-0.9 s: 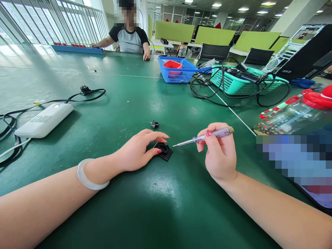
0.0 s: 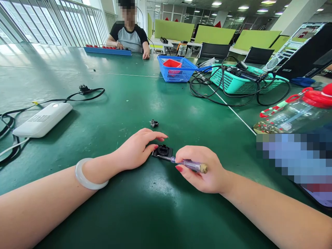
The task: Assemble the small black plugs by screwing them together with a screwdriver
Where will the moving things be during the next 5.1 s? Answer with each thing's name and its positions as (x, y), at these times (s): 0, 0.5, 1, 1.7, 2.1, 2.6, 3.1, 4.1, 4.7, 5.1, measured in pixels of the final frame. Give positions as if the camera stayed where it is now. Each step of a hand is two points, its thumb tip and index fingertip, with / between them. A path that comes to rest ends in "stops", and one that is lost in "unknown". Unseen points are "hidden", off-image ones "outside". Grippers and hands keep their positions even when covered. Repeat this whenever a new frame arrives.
clear-handled screwdriver: (185, 163) (192, 155) (188, 142) (189, 149) (190, 142) (191, 140) (191, 142) (195, 150) (189, 150) (199, 146)
square black plug housing: (163, 152) (159, 150) (158, 150) (158, 150) (158, 150) (158, 150) (159, 149) (158, 150) (158, 149) (158, 142)
left hand: (157, 145)/(167, 138) (164, 158)/(168, 139) (161, 155)/(168, 140) (161, 156)/(168, 140) (161, 156)/(167, 140) (161, 156)/(168, 140) (161, 156)/(168, 140) (161, 156)/(168, 140) (162, 155)/(167, 139) (156, 139)/(162, 127)
right hand: (180, 162)/(181, 164) (187, 153)/(187, 159) (186, 133)/(192, 144) (182, 147)/(184, 151) (187, 137)/(187, 144) (186, 136)/(186, 143) (186, 140)/(186, 147) (191, 147)/(189, 151) (182, 149)/(181, 152) (191, 147)/(189, 146)

